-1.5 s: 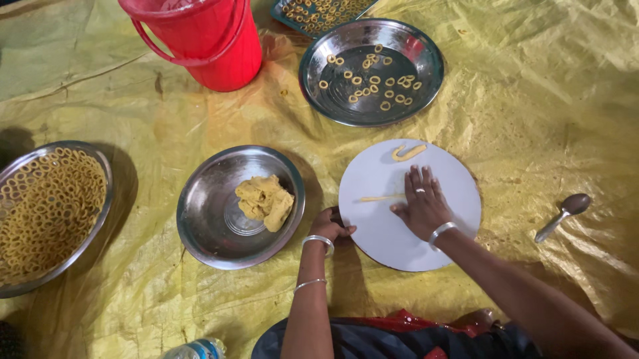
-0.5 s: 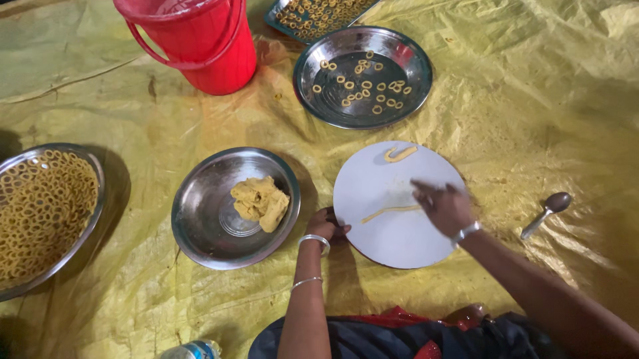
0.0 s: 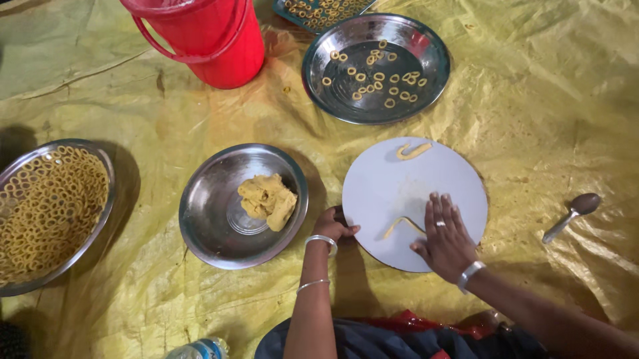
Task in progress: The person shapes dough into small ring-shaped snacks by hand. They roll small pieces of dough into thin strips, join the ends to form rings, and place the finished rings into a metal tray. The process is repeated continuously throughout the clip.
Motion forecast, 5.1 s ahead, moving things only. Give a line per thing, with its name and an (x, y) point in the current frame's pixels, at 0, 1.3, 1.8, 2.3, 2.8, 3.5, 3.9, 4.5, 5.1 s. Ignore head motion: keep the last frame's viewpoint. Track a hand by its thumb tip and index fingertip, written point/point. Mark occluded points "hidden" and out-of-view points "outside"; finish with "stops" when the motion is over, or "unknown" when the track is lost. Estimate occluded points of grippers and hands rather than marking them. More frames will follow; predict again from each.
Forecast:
thin dough strip shaped into a ring: (409, 221) (418, 211) (418, 202) (422, 203) (423, 206) (430, 203) (418, 220) (412, 218) (415, 226)
left hand: (357, 230)/(348, 210) (352, 207)/(349, 207) (353, 207)/(353, 195) (351, 206)/(355, 188) (350, 204)/(355, 188) (350, 205)/(354, 189) (348, 205)/(351, 185) (349, 205)/(352, 186) (335, 212)/(328, 194)
right hand: (409, 243)/(430, 201) (405, 205)/(428, 175) (403, 205)/(416, 164) (408, 198)/(417, 160) (404, 236)/(404, 193) (427, 194)/(436, 160) (416, 263)/(434, 219) (410, 262)/(425, 222) (397, 278)/(415, 233)

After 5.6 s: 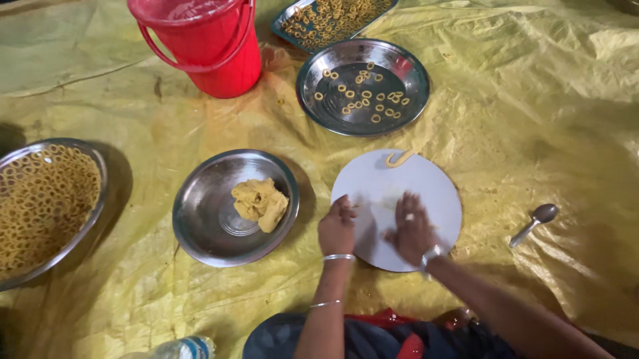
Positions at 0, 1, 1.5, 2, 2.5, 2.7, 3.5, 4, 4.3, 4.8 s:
thin dough strip shaped into a ring: (401, 210) (397, 226) (407, 198) (385, 220) (384, 224) (382, 225) (376, 231) (379, 239) (378, 241) (372, 229)
left hand: (348, 206)/(350, 196) (342, 205)/(348, 218) (401, 225)/(403, 240) (376, 211)/(379, 214) (376, 215)/(378, 213) (374, 216)/(378, 213) (375, 235)/(368, 216) (373, 234)/(363, 198) (368, 234)/(366, 198) (366, 224)/(363, 207)
right hand: (384, 231)/(404, 196) (381, 232)/(383, 210) (432, 201)/(427, 194) (395, 225)/(395, 217) (392, 227)/(392, 220) (390, 227)/(392, 221) (391, 230)/(385, 221) (384, 235)/(378, 226) (383, 236)/(375, 224) (407, 214)/(407, 208)

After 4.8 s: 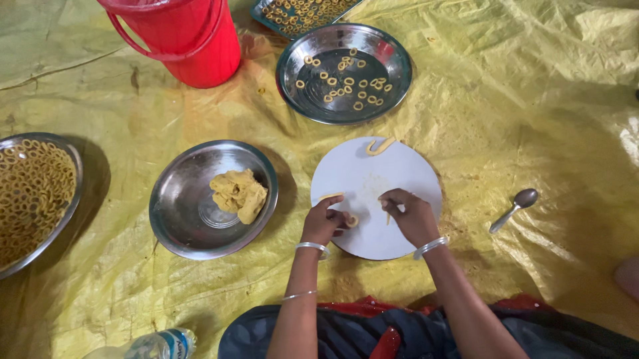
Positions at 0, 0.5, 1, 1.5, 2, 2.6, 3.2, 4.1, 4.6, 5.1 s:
thin dough strip shaped into a ring: (350, 220) (346, 219) (359, 105) stops
small dough piece shaped into a ring: (385, 208) (387, 210) (387, 212) (377, 204) (368, 207) (371, 218) (366, 219) (356, 99) stops
left hand: (345, 215)/(342, 198) (353, 220)/(347, 204) (346, 113)/(346, 102) (370, 217)/(373, 215) (361, 202)/(363, 200) (366, 212)/(370, 215) (364, 220)/(367, 221) (325, 203)/(322, 197) (332, 203)/(332, 200) (327, 228)/(312, 220)
right hand: (384, 204)/(384, 198) (387, 204)/(386, 200) (387, 206)/(385, 203) (383, 202)/(386, 194) (377, 207)/(377, 200) (375, 211)/(373, 206) (376, 222)/(369, 213) (374, 182)/(365, 176) (367, 202)/(363, 195) (329, 212)/(324, 169)

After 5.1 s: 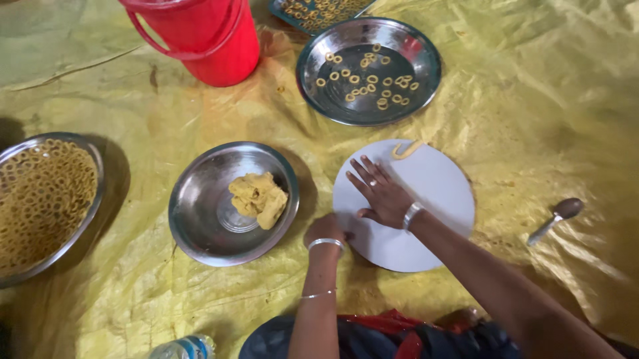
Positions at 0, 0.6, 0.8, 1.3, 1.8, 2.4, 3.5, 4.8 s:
left hand: (350, 233)/(335, 223) (344, 230)/(340, 227) (341, 225)/(340, 222) (342, 230)/(339, 225) (354, 240)/(341, 226) (352, 237)/(341, 225) (354, 239)/(339, 224) outside
right hand: (353, 218)/(349, 173) (340, 184)/(351, 143) (352, 224)/(354, 181) (339, 191)/(351, 148) (381, 284)/(378, 233) (394, 250)/(398, 203) (375, 278)/(390, 228) (458, 307)/(456, 303)

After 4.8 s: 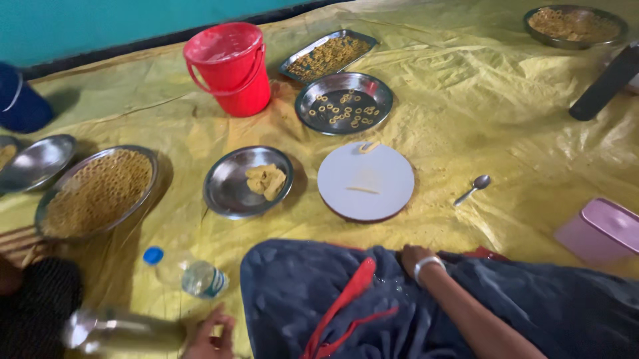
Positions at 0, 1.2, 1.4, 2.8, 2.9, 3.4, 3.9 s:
left hand: (233, 321)/(221, 303) (267, 319)/(272, 310) (259, 335)/(261, 328) (252, 302)/(248, 306) (269, 279)/(270, 279) (382, 190)/(375, 166) (381, 178)/(369, 155)
right hand: (402, 257)/(404, 259) (387, 210)/(388, 197) (378, 203)/(375, 191) (388, 179)/(383, 182) (394, 177)/(388, 177) (418, 161)/(411, 162) (417, 163)/(428, 158)

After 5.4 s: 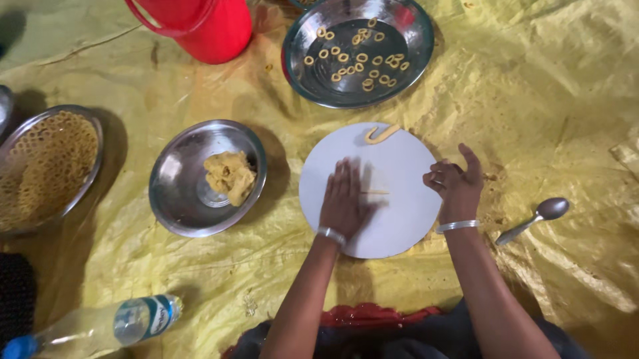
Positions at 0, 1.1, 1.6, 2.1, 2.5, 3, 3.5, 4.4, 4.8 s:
short thin dough strip: (365, 192) (366, 185) (366, 190) (362, 198) (364, 188) (365, 183) (364, 208) (356, 185) (363, 189)
left hand: (379, 205)/(355, 167) (376, 210)/(358, 176) (396, 220)/(370, 186) (392, 234)/(367, 201) (393, 215)/(369, 183) (404, 196)/(378, 164) (392, 258)/(387, 224) (352, 185)/(346, 176) (358, 188)/(356, 180)
right hand: (445, 169)/(462, 149) (443, 164)/(458, 150) (440, 166)/(452, 152) (439, 164)/(448, 151) (438, 166)/(447, 151) (437, 164)/(445, 149) (384, 200)/(385, 191) (378, 197)/(375, 192) (376, 189)/(374, 179)

